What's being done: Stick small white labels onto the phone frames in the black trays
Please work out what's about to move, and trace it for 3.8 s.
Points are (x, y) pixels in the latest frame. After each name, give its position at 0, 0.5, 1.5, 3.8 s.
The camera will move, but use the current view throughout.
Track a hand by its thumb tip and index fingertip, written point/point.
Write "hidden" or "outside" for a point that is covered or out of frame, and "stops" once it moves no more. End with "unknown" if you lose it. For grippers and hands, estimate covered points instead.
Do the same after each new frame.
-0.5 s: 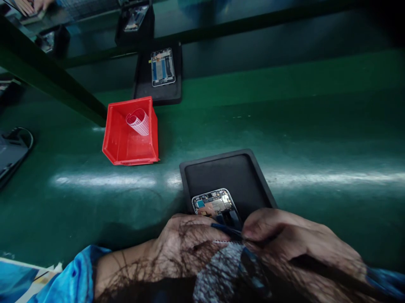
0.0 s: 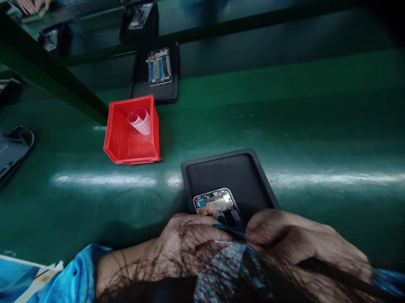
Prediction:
white label sheet with blue film strips: (225, 254) (226, 253) (234, 252) (224, 253)
black tweezers: hidden hidden (305, 218) (361, 183)
left hand: (222, 248)/(230, 241) (222, 248)/(230, 239) (221, 246)/(233, 239) (208, 240)/(208, 235)

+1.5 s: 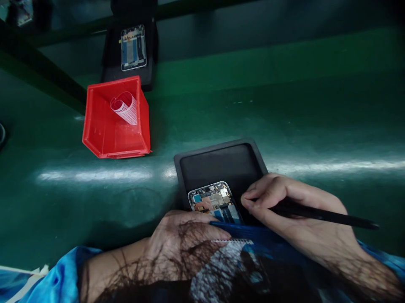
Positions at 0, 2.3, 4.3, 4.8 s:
white label sheet with blue film strips: (231, 252) (220, 253) (221, 267) (220, 267)
black tweezers: (310, 214) (367, 173) (327, 290) (329, 300)
left hand: (216, 246)/(229, 238) (203, 239)/(202, 234) (214, 263)/(228, 249) (215, 264)/(227, 251)
right hand: (250, 201)/(264, 214) (354, 151)/(331, 141) (300, 287)/(275, 281) (295, 287)/(282, 291)

